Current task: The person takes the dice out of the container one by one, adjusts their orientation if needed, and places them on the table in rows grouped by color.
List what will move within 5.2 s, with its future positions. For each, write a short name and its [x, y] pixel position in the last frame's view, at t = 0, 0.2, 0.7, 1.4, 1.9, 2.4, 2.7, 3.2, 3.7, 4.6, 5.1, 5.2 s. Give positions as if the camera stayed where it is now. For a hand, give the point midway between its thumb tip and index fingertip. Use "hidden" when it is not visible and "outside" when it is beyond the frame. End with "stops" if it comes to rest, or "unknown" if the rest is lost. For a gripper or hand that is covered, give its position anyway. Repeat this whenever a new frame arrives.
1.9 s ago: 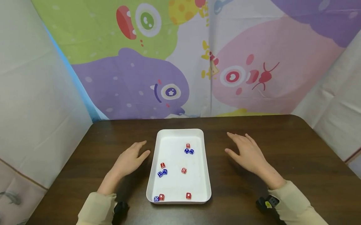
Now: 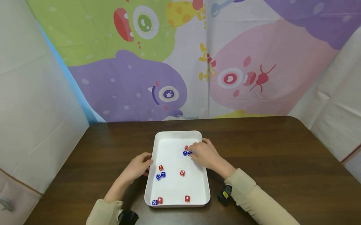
blue die: [190, 153] [190, 153] [192, 155] [198, 144] [213, 139] [222, 139] [225, 139] [228, 142] [230, 143] hidden hidden hidden
right hand: [187, 151] [187, 151] [189, 152] [195, 142] [209, 138] [218, 138] [221, 138] [224, 141] [225, 141] [221, 137] [205, 135] [202, 135]

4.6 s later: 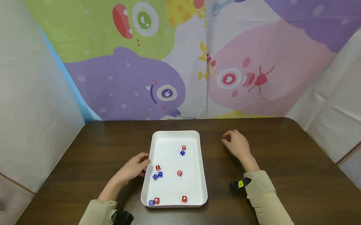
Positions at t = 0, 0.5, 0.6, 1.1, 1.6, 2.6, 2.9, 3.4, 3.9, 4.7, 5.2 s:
red die: [184, 148] [184, 148] [184, 148] [184, 148] [184, 148] [186, 149] [188, 148] [193, 144] [204, 142] [226, 138] [235, 139]
right hand: [219, 137] [203, 135] [200, 135] [190, 138] [183, 143] [183, 148] [185, 148] [191, 143] [201, 141] [221, 137] [230, 138]

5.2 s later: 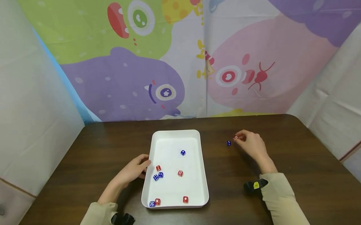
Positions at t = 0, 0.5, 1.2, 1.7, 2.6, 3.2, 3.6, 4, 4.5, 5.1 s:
blue die: [183, 153] [183, 153] [183, 153] [183, 153] [183, 153] [185, 155] [187, 158] [187, 158] [191, 150] [207, 144]
right hand: [231, 137] [233, 139] [234, 139] [218, 134] [185, 148] [184, 153] [185, 155] [185, 154] [189, 148] [204, 141]

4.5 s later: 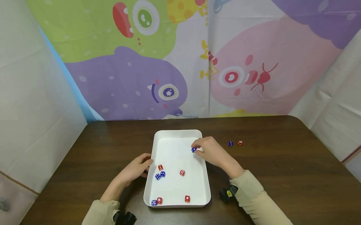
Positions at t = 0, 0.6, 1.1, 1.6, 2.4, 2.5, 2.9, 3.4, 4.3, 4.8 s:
blue die: [193, 149] [209, 144] [223, 142] [231, 144] [232, 148] stops
right hand: [191, 148] [206, 141] [219, 140] [227, 142] [229, 145] [229, 145] [230, 145] [222, 144] [200, 160] [189, 182]

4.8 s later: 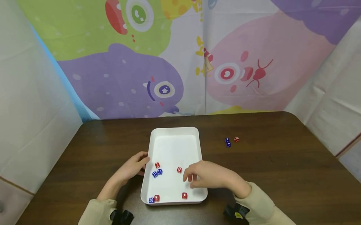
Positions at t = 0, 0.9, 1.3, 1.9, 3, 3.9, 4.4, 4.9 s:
red die: [184, 196] [184, 199] [184, 199] [188, 179] [225, 137] [239, 142] stops
right hand: [186, 180] [179, 194] [181, 194] [184, 180] [218, 138] [234, 140] stops

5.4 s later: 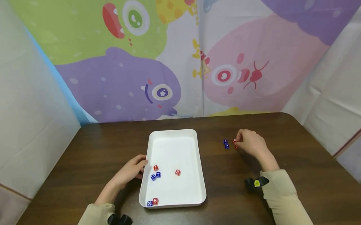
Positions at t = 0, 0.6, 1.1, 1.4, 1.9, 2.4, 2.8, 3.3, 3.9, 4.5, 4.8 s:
red die: [178, 173] [178, 173] [178, 173] [178, 173] [178, 173] [180, 174] [182, 172] [187, 164] [205, 152] [223, 145] [232, 143]
right hand: [232, 141] [204, 148] [190, 153] [182, 160] [177, 166] [178, 172] [179, 171] [184, 163] [201, 150] [218, 144] [227, 142]

